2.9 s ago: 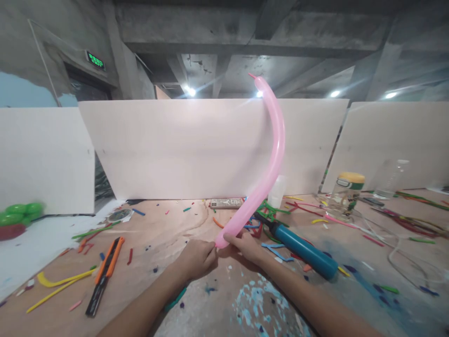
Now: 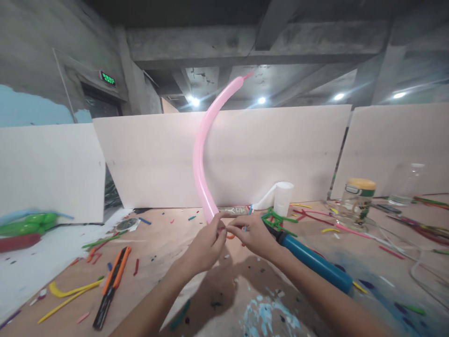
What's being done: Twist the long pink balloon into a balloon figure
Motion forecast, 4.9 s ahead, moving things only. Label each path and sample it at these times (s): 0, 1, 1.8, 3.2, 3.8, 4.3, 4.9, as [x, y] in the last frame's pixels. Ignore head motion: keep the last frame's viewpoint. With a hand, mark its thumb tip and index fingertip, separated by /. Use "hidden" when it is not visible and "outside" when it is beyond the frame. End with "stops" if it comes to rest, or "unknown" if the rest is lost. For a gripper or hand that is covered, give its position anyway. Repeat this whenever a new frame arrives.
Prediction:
long pink balloon: [199, 154] [198, 136] [172, 149] [180, 229] [198, 214] [199, 211] [192, 205]
left hand: [225, 229]/[230, 216] [220, 234]/[228, 208] [218, 220]/[224, 212] [225, 254]/[226, 201] [230, 258]/[225, 201] [241, 264]/[223, 205] [233, 208]/[245, 198]
right hand: [227, 226]/[227, 235] [233, 225]/[229, 230] [225, 222]/[225, 222] [227, 211]/[232, 223] [232, 212]/[229, 209] [234, 215]/[233, 220] [243, 206]/[246, 212]

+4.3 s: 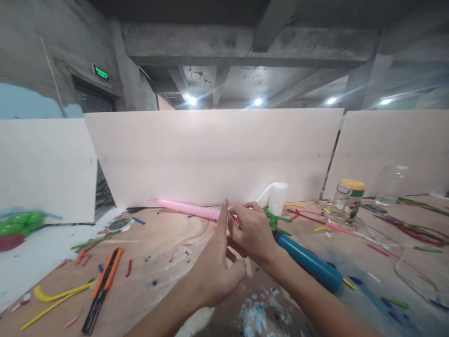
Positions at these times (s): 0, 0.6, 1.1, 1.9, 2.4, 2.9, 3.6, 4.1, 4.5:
long pink balloon: [196, 211] [188, 204] [187, 288] [235, 291] [252, 297] [244, 291] [252, 286] [254, 288] [258, 287]
left hand: [238, 263]/[221, 204] [231, 208]/[242, 197] [224, 213]/[231, 215] [223, 212]/[218, 224] [226, 213]/[227, 224] [228, 213]/[231, 205] [226, 207]/[234, 208] [218, 203]/[230, 204] [224, 211]/[232, 209]
right hand: [231, 214]/[230, 220] [240, 206]/[243, 211] [233, 212]/[241, 220] [232, 216]/[238, 222] [230, 219]/[237, 225] [235, 211]/[244, 219] [233, 206]/[233, 218] [229, 210]/[232, 218] [229, 213]/[235, 222]

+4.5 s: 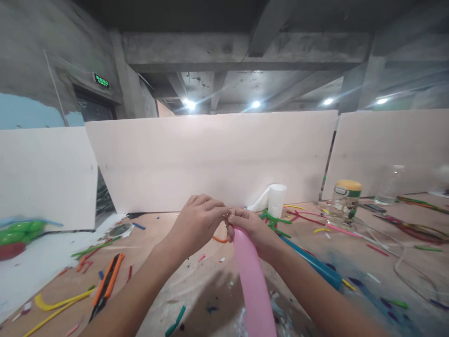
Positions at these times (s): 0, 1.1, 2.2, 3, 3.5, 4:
long pink balloon: [255, 290] [208, 240] [178, 221] [212, 215] [216, 218] [211, 221]
left hand: [222, 215]/[230, 214] [228, 218]/[225, 208] [219, 220]/[215, 208] [216, 218]/[215, 209] [215, 222]/[213, 227] [220, 225]/[215, 217]
right hand: [226, 217]/[232, 226] [281, 180]/[284, 186] [239, 192]/[246, 207] [238, 195]/[246, 212] [233, 208]/[232, 206] [236, 213]/[225, 199]

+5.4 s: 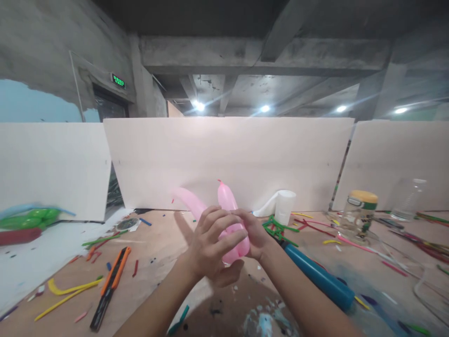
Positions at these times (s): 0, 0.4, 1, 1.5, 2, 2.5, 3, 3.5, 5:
long pink balloon: [230, 234] [216, 230] [217, 187] [237, 205] [237, 210] [229, 214] [226, 224] [221, 220] [212, 244]
left hand: [239, 260]/[248, 240] [212, 197]/[213, 189] [219, 228]/[220, 213] [232, 233]/[236, 240] [225, 229]/[242, 247] [228, 223]/[240, 236] [221, 218]/[238, 236] [221, 217]/[229, 211] [222, 251]/[229, 247]
right hand: [231, 211]/[222, 217] [226, 227]/[217, 208] [227, 231]/[224, 216] [228, 222]/[228, 222] [235, 234]/[226, 225] [233, 217]/[228, 216] [231, 212]/[224, 210] [226, 223]/[222, 223] [220, 240]/[220, 243]

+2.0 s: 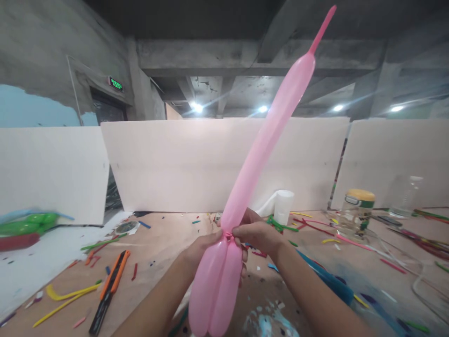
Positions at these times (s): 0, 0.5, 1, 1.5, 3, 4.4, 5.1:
long pink balloon: [235, 211] [227, 215] [225, 225] [220, 221] [211, 245] [220, 179] [198, 182]
left hand: [224, 230]/[241, 248] [226, 224]/[238, 236] [220, 218]/[237, 237] [220, 218]/[228, 212] [221, 252]/[228, 248] [233, 195]/[243, 196] [212, 199]/[210, 206]
right hand: [233, 235]/[225, 226] [231, 217]/[227, 217] [229, 213]/[222, 211] [225, 224]/[221, 224] [219, 241]/[219, 244] [239, 211]/[236, 212] [220, 203]/[219, 206]

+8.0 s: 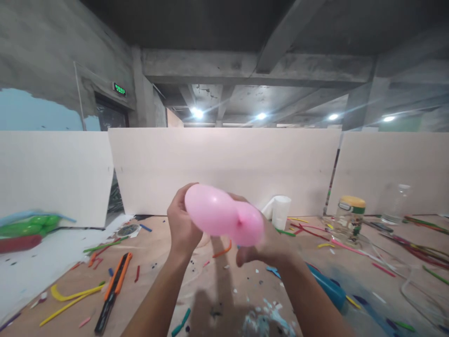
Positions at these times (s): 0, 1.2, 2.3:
long pink balloon: [221, 214] [218, 183] [237, 192]
right hand: [226, 250]/[221, 198] [231, 211]/[227, 205] [229, 208]/[227, 211]

